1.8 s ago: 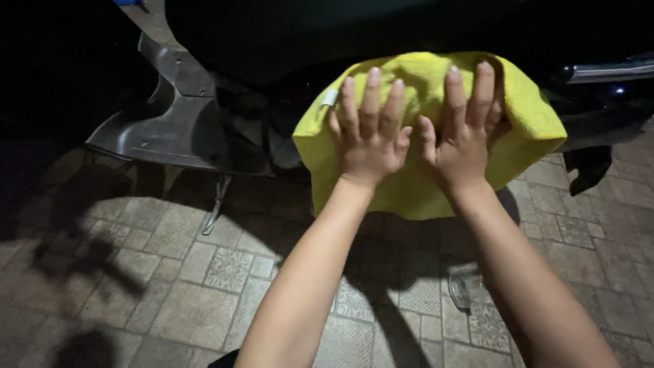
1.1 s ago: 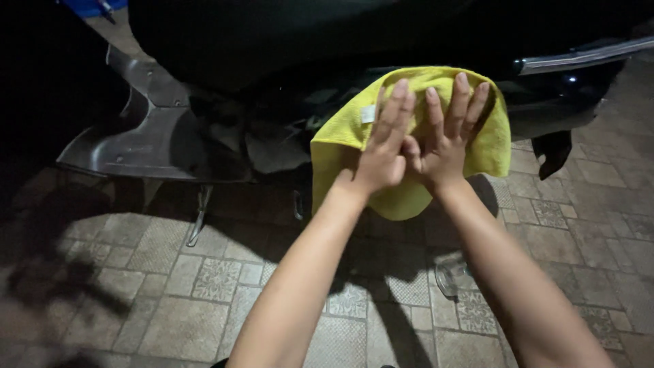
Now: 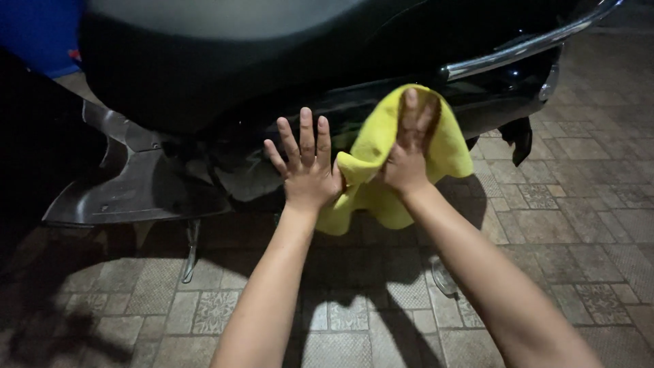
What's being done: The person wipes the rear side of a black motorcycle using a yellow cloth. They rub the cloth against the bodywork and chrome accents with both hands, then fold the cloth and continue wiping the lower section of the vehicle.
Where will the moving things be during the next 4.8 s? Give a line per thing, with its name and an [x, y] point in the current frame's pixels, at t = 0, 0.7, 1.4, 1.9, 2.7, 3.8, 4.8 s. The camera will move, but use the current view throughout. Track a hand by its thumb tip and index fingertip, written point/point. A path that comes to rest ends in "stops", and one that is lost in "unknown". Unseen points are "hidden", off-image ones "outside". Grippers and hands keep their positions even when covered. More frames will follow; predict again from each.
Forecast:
yellow microfiber cloth: [401, 155] [445, 140] [428, 149] [510, 129] [461, 154] [503, 146] [485, 145]
left hand: [341, 154]/[325, 118] [382, 158]/[384, 110] [375, 148]/[372, 103] [462, 143]/[469, 90] [419, 156]/[430, 109] [490, 148]/[505, 110] [454, 152]/[470, 103]
right hand: [372, 145]/[377, 109] [415, 122]/[447, 83] [399, 125]/[402, 97] [533, 81]/[548, 63] [451, 120]/[447, 103] [467, 120]/[510, 91] [462, 111]/[491, 77]

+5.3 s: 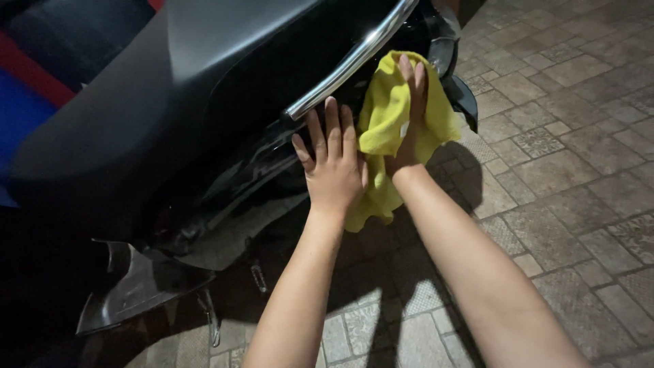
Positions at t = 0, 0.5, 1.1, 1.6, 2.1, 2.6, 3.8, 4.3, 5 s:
yellow microfiber cloth: [401, 125] [379, 155] [347, 156] [359, 147] [323, 186] [246, 214] [259, 227] [185, 251] [256, 192]
left hand: [367, 155]/[345, 108] [336, 190]/[332, 145] [296, 187]/[271, 137] [319, 189]/[305, 138] [273, 224]/[262, 179] [219, 240]/[170, 203] [208, 255]/[192, 224] [169, 261]/[110, 235] [206, 208]/[185, 181]
right hand: [376, 95]/[397, 61] [350, 155]/[359, 131] [317, 142]/[308, 132] [332, 125]/[325, 96] [275, 185]/[268, 158] [185, 230]/[175, 181] [219, 256]/[199, 217] [134, 262]/[105, 220] [222, 183]/[202, 160]

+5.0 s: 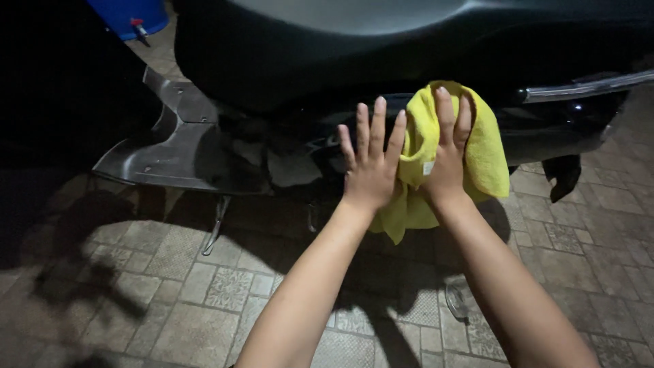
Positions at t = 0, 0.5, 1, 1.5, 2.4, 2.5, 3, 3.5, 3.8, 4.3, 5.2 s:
yellow microfiber cloth: [445, 155] [414, 184] [369, 193] [349, 195] [399, 153] [413, 151] [454, 147] [490, 145] [513, 148] [541, 147] [579, 153]
left hand: [396, 145]/[404, 113] [363, 188]/[387, 155] [315, 193]/[332, 159] [305, 206]/[301, 162] [363, 161]/[345, 108] [370, 150]/[363, 102] [409, 138]/[406, 98] [446, 141]/[447, 98] [473, 132]/[488, 97] [496, 147]/[503, 109] [572, 148]/[601, 118]
right hand: [414, 132]/[418, 105] [368, 183]/[377, 149] [323, 197]/[330, 158] [309, 194]/[295, 151] [351, 131]/[357, 104] [365, 129]/[372, 101] [411, 118]/[417, 91] [454, 116]/[456, 91] [478, 124]/[488, 100] [507, 118]/[531, 84] [573, 114]/[621, 101]

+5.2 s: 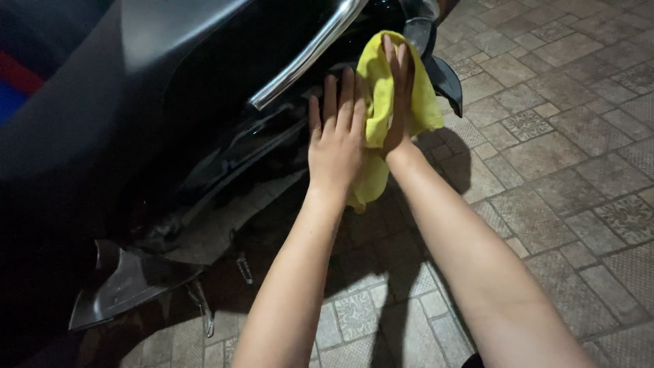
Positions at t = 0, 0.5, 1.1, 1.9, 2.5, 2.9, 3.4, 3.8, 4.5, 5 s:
yellow microfiber cloth: [390, 107] [354, 138] [372, 121] [354, 163] [352, 142] [372, 127] [393, 143] [345, 179] [335, 151] [368, 131]
left hand: [360, 120]/[359, 83] [317, 168]/[304, 111] [350, 128]/[335, 92] [314, 171]/[316, 143] [322, 179]/[298, 121] [352, 143]/[337, 106] [362, 157]/[371, 123] [304, 201]/[299, 162] [295, 191]/[275, 138] [338, 140]/[328, 104]
right hand: [360, 77]/[389, 43] [315, 124]/[333, 80] [334, 87]/[332, 58] [312, 150]/[330, 108] [306, 115]/[314, 73] [338, 86]/[352, 57] [353, 117]/[379, 79] [294, 173]/[309, 122] [292, 122]/[283, 92] [335, 103]/[347, 71]

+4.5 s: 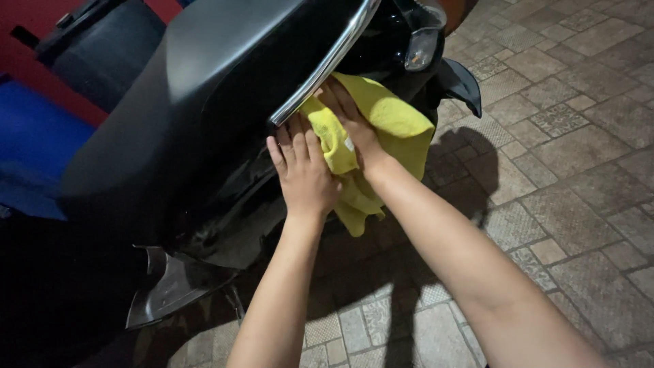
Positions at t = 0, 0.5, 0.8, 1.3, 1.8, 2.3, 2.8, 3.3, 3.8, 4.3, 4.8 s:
yellow microfiber cloth: [366, 143] [397, 123] [409, 126] [370, 169] [333, 168] [362, 138] [398, 125] [379, 152] [352, 164] [377, 135] [396, 136]
left hand: [329, 184]/[310, 133] [368, 131]/[358, 98] [369, 142]/[373, 109] [335, 189]/[332, 156] [299, 203]/[273, 148] [327, 174]/[304, 128] [376, 141]/[363, 104] [343, 160]/[345, 134] [318, 194]/[305, 149] [348, 153]/[333, 119] [368, 140]/[367, 112]
right hand: [324, 119]/[315, 92] [363, 99]/[374, 68] [367, 107]/[390, 71] [322, 153]/[327, 116] [296, 154]/[286, 126] [314, 127]/[306, 98] [371, 93]/[386, 65] [345, 134]/[355, 103] [314, 162]/[312, 126] [330, 116]/[331, 81] [361, 120]/[378, 83]

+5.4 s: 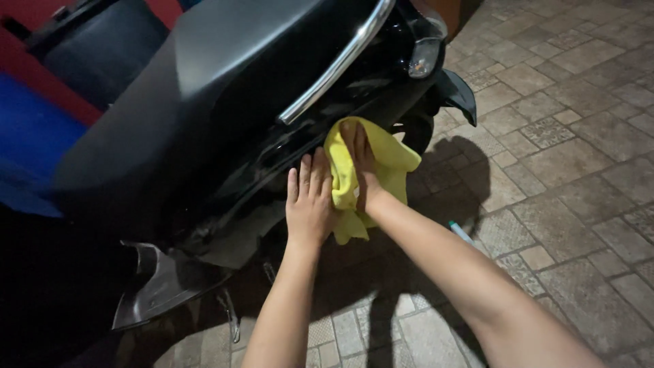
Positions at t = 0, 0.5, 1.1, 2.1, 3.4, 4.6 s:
yellow microfiber cloth: [366, 172] [346, 160] [380, 122] [355, 176] [366, 161] [277, 207]
left hand: [332, 192]/[327, 159] [316, 185]/[295, 143] [346, 133]/[335, 101] [315, 193]/[314, 165] [315, 184]/[315, 153] [231, 227]/[212, 192]
right hand: [328, 183]/[328, 137] [307, 150]/[295, 123] [354, 84]/[355, 66] [310, 178]/[312, 140] [335, 166]/[326, 128] [233, 208]/[210, 185]

